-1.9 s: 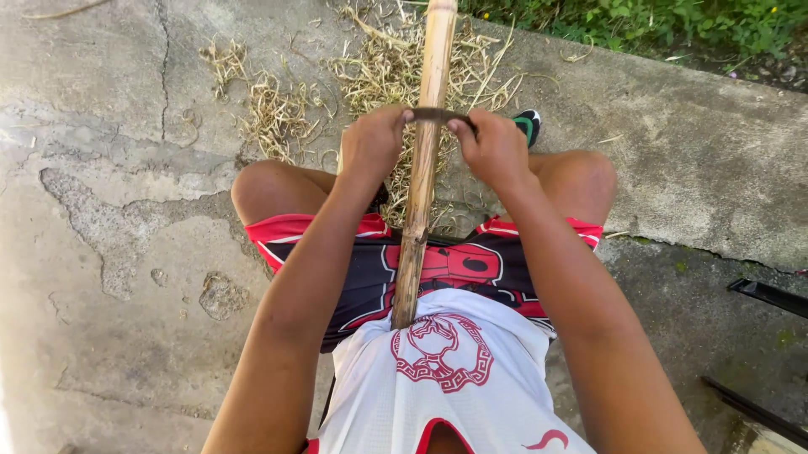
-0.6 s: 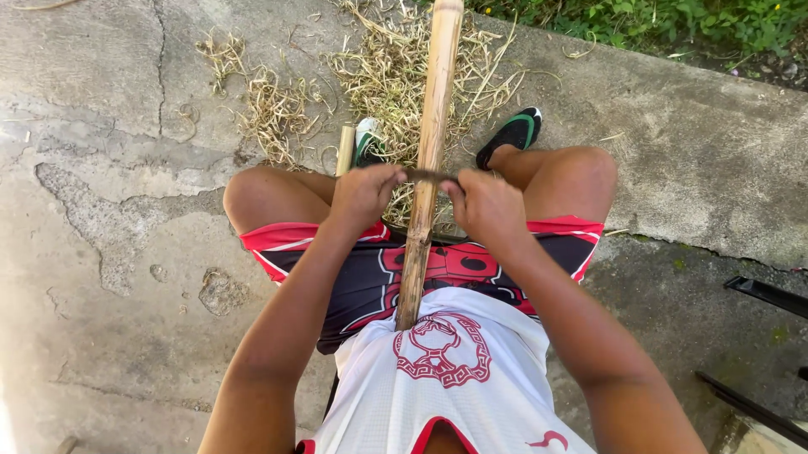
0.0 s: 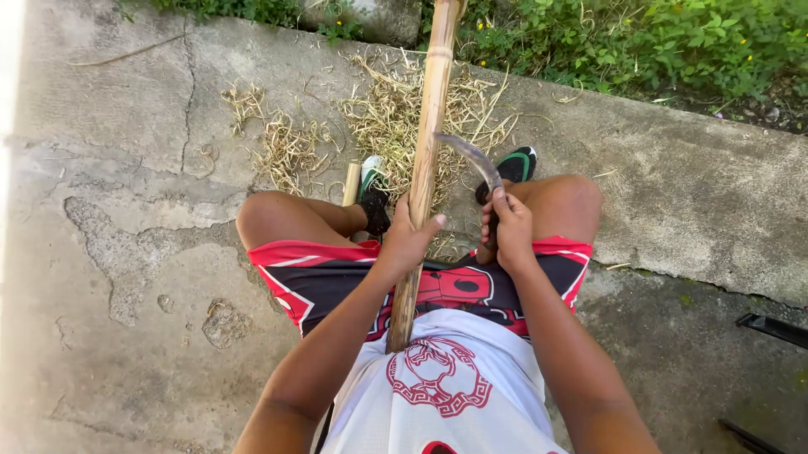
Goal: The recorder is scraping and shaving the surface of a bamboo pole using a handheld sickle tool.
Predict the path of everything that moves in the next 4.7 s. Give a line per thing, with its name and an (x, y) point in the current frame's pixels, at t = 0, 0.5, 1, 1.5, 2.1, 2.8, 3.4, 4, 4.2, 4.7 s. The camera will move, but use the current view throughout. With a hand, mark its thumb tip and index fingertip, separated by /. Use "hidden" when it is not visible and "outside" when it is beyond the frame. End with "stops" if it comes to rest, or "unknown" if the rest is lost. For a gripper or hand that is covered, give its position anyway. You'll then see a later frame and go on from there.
curved metal sickle: (487, 169) (503, 149) (475, 96) (445, 12) (444, 82) (482, 161) (459, 112) (454, 36) (453, 28) (447, 100)
left hand: (443, 218)/(406, 185) (430, 175)/(432, 184) (447, 199)/(423, 195) (415, 4)/(417, 10) (409, 81)/(409, 101) (442, 200)/(431, 203) (430, 163)/(411, 130) (418, 16)/(415, 21) (417, 12)/(414, 21) (411, 88)/(404, 100)
right hand: (500, 190)/(489, 209) (511, 171)/(495, 191) (488, 109)/(492, 131) (453, 15)/(470, 30) (445, 85)/(465, 100) (492, 182)/(483, 201) (474, 124)/(477, 143) (456, 39)/(467, 57) (455, 30)/(471, 48) (453, 105)/(465, 125)

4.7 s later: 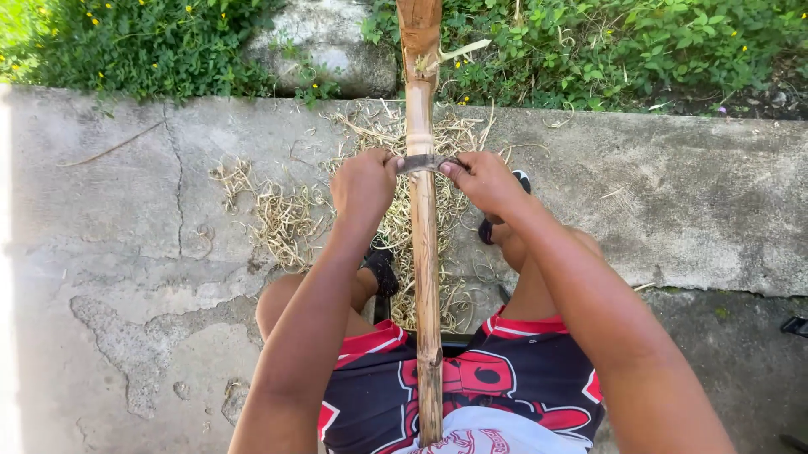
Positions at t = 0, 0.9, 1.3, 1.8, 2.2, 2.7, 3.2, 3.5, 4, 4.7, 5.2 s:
curved metal sickle: (437, 160) (442, 141) (446, 188) (450, 287) (442, 179) (451, 280) (443, 177) (446, 252) (491, 233) (480, 224) (432, 122)
long bamboo pole: (423, 208) (423, 208) (423, 208) (423, 208) (423, 208) (423, 208) (423, 208) (423, 208) (416, 221) (421, 209) (405, 196)
left hand: (396, 156)/(391, 166) (404, 128)/(395, 132) (407, 178)/(398, 184) (410, 294)/(404, 300) (406, 172)/(402, 180) (408, 281)/(402, 285) (403, 174)/(404, 180) (406, 250)/(403, 252) (419, 282)/(384, 257) (435, 272)/(431, 277) (379, 146)/(363, 118)
right hand: (445, 163)/(461, 180) (444, 145)/(461, 158) (448, 194)/(464, 205) (459, 293)/(474, 296) (448, 185)/(466, 192) (453, 287)/(475, 294) (445, 185)/(469, 195) (450, 258)/(473, 264) (506, 253)/(498, 273) (496, 241)/(489, 259) (448, 133)/(466, 149)

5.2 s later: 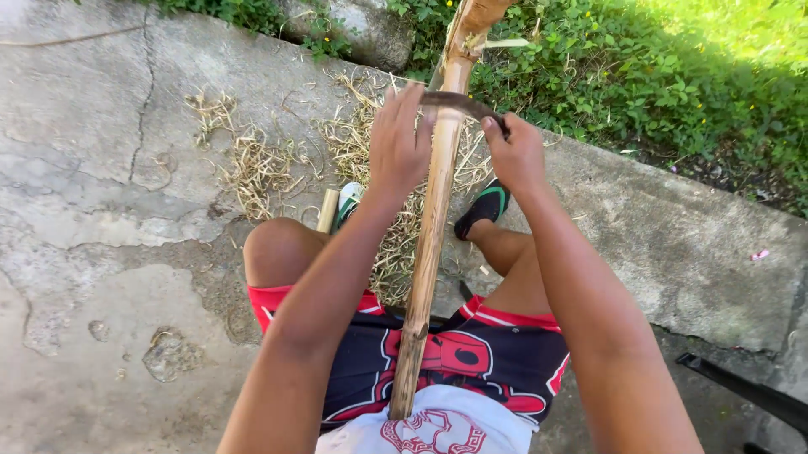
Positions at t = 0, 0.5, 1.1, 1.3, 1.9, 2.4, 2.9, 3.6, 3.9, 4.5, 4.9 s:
curved metal sickle: (475, 107) (461, 51) (460, 91) (456, 57) (460, 103) (467, 60) (460, 103) (449, 170) (450, 178) (442, 208) (442, 124)
left hand: (429, 114)/(419, 84) (426, 43)/(428, 53) (424, 89)/(420, 103) (423, 52)/(425, 63) (423, 96)/(415, 111) (434, 44)/(424, 54) (426, 87)/(417, 92) (418, 156)/(406, 159) (417, 162)/(405, 169) (407, 198)/(403, 196) (414, 112)/(408, 106)
right hand: (487, 120)/(497, 140) (465, 61)/(483, 77) (461, 103)/(476, 117) (460, 60)/(480, 73) (462, 114)/(475, 129) (471, 68)/(483, 83) (461, 109)/(473, 125) (452, 176)/(466, 189) (454, 185)/(465, 198) (444, 217)/(450, 220) (453, 123)/(450, 145)

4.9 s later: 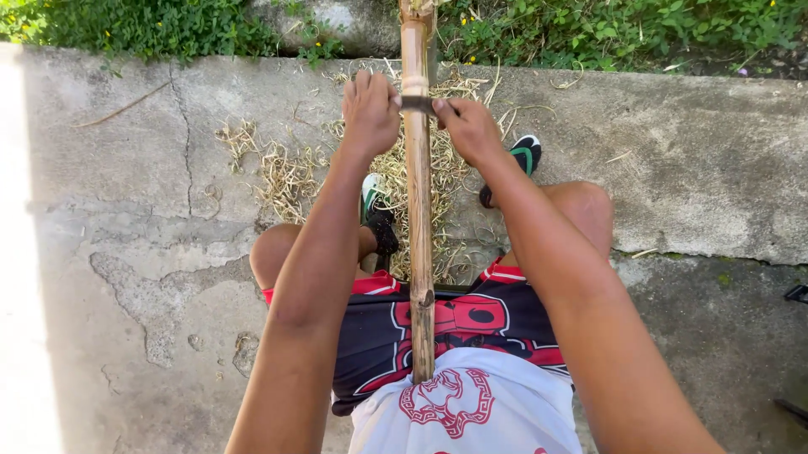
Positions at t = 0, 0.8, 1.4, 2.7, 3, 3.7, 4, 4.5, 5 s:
curved metal sickle: (429, 105) (430, 108) (433, 154) (435, 201) (436, 210) (436, 235) (439, 257) (440, 275) (436, 121)
left hand: (399, 100)/(391, 95) (404, 99)/(390, 104) (409, 143)/(396, 150) (409, 193)/(396, 197) (409, 202)/(396, 206) (410, 228)/(398, 232) (413, 251)/(402, 254) (411, 277)/(401, 284) (409, 110)/(392, 119)
right hand: (438, 102)/(443, 124) (432, 107)/(453, 125) (433, 153)/(456, 169) (436, 203)/(457, 213) (436, 212)/(460, 222) (437, 237)/(461, 246) (438, 259)/(462, 266) (443, 275)/(466, 277) (442, 121)/(460, 143)

